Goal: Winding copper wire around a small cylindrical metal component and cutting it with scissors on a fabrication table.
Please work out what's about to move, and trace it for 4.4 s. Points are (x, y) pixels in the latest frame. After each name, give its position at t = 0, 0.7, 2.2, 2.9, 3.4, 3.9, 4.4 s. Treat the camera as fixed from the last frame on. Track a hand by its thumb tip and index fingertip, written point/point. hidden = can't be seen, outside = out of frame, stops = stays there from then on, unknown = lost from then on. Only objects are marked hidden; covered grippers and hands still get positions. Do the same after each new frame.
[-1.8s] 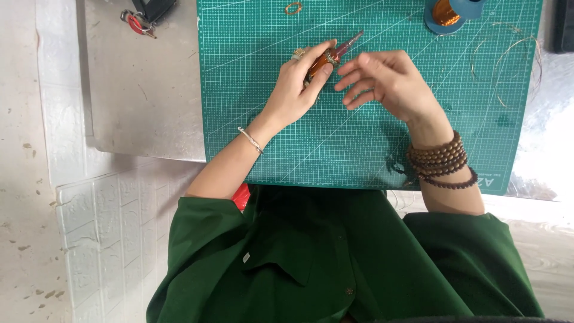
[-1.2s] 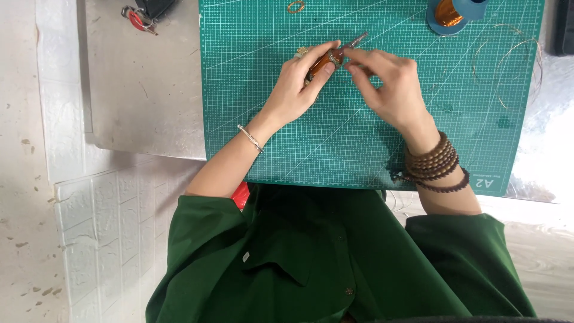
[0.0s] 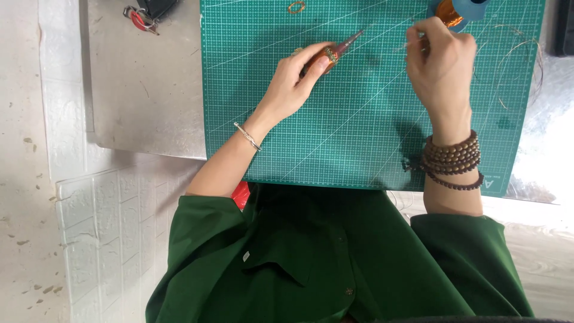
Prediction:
copper-wound motor armature: (326, 57) (323, 62) (320, 63) (320, 74) (321, 72) (322, 77) (325, 77)
thin copper wire strand: (399, 47) (392, 31) (382, 63) (388, 62) (394, 59) (395, 61) (400, 61)
left hand: (327, 61)/(336, 45) (332, 67)/(337, 51) (319, 60)/(333, 56) (330, 77)/(339, 78) (321, 80)/(339, 73) (312, 74)/(338, 66) (323, 88)/(343, 72)
right hand: (411, 27)/(414, 35) (400, 29)/outside (394, 62)/(417, 83) (405, 51)/(426, 72) (418, 47)/(441, 68) (422, 50)/(443, 67) (423, 49)/(442, 67)

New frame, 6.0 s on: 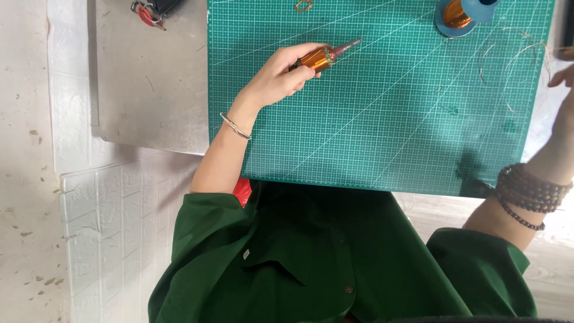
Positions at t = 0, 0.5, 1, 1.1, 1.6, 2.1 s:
thin copper wire strand: hidden hidden hidden (412, 43) (358, 62) (388, 59)
left hand: (316, 69)/(334, 53) (320, 70)/(338, 52) (314, 62)/(331, 41) (319, 65)/(336, 44) (319, 67)/(337, 44) (323, 72)/(344, 56)

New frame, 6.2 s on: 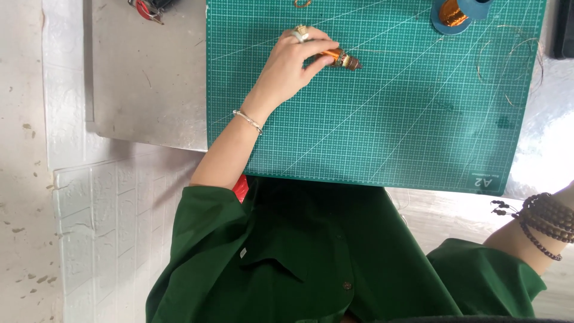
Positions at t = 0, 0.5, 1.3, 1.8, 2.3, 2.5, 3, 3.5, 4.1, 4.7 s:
copper-wound motor armature: (332, 56) (329, 61) (326, 59) (322, 62) (324, 66) (324, 68) (320, 62) (325, 63) stops
thin copper wire strand: (404, 53) (399, 65) (399, 88) (431, 63) (440, 60) (437, 62) (354, 97) (351, 64) (352, 73) (352, 72)
left hand: (332, 59)/(337, 45) (331, 55)/(331, 55) (331, 54)/(332, 53) (331, 59)/(332, 58) (333, 66)/(334, 65) (330, 69)/(332, 66) (333, 64)/(336, 34) (343, 65)/(344, 62) (343, 70)/(349, 55) (343, 72)/(340, 79)

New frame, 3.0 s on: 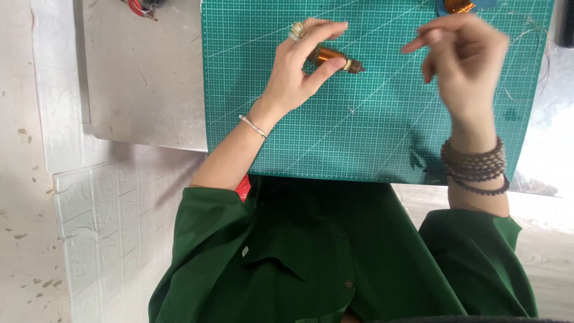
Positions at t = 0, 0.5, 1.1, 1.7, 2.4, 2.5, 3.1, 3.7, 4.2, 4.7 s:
thin copper wire strand: (363, 94) (361, 59) (361, 69) (362, 67) (357, 74) (357, 72) (364, 80) (363, 66) (365, 69) (364, 71)
left hand: (342, 60)/(345, 27) (353, 61)/(353, 57) (353, 66)/(358, 49) (353, 69)/(350, 75) (342, 66)/(334, 74) (340, 61)/(330, 68) (311, 55)/(319, 39) (315, 66)/(318, 50) (315, 69)/(320, 48) (316, 71)/(322, 51)
right hand: (433, 25)/(420, 33) (370, 58)/(365, 58) (375, 67)/(370, 64) (372, 67)/(369, 63) (370, 78)/(370, 81) (370, 75)/(372, 82) (380, 58)/(381, 62) (370, 62)/(370, 63) (370, 65)/(370, 64) (370, 67)/(371, 70)

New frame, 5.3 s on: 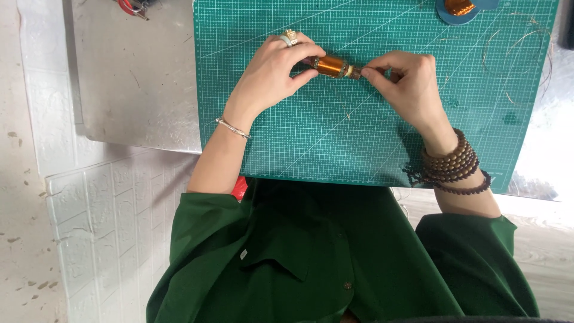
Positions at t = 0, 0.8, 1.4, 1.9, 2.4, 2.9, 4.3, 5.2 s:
copper-wound motor armature: (331, 66) (335, 69) (341, 72) stops
thin copper wire strand: (356, 92) (352, 113) (356, 117) (356, 118) (365, 119) (362, 121) (308, 51) (191, 10)
left hand: (315, 74)/(323, 55) (320, 77)/(328, 58) (328, 81)/(334, 63) (328, 82)/(333, 63) (328, 77)/(333, 61) (326, 72)/(327, 67) (230, 5)/(241, 6) outside

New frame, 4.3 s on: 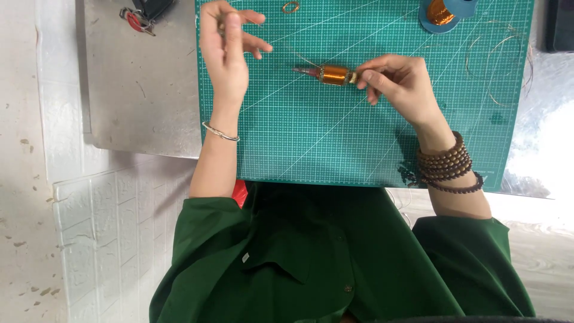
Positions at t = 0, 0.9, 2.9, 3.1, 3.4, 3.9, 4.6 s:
copper-wound motor armature: (334, 75) (335, 76) (332, 88) (332, 88) (332, 88) (332, 88) (332, 79)
thin copper wire strand: (300, 57) (194, 24) (356, 47) (323, 76) (314, 72) (346, 67) (424, 39)
left hand: (229, 17)/(239, 18) (137, 8)/(150, 9) (344, 43)/(336, 47) (311, 67)/(305, 72) (302, 71)/(292, 61) (256, 16)/(269, 26) (327, 91)/(335, 64)
right hand: (363, 74)/(356, 71) (353, 80)/(351, 71) (359, 75)/(346, 23) (334, 79)/(324, 82) (342, 76)/(328, 78) (368, 66)/(358, 73) outside/(502, 19)

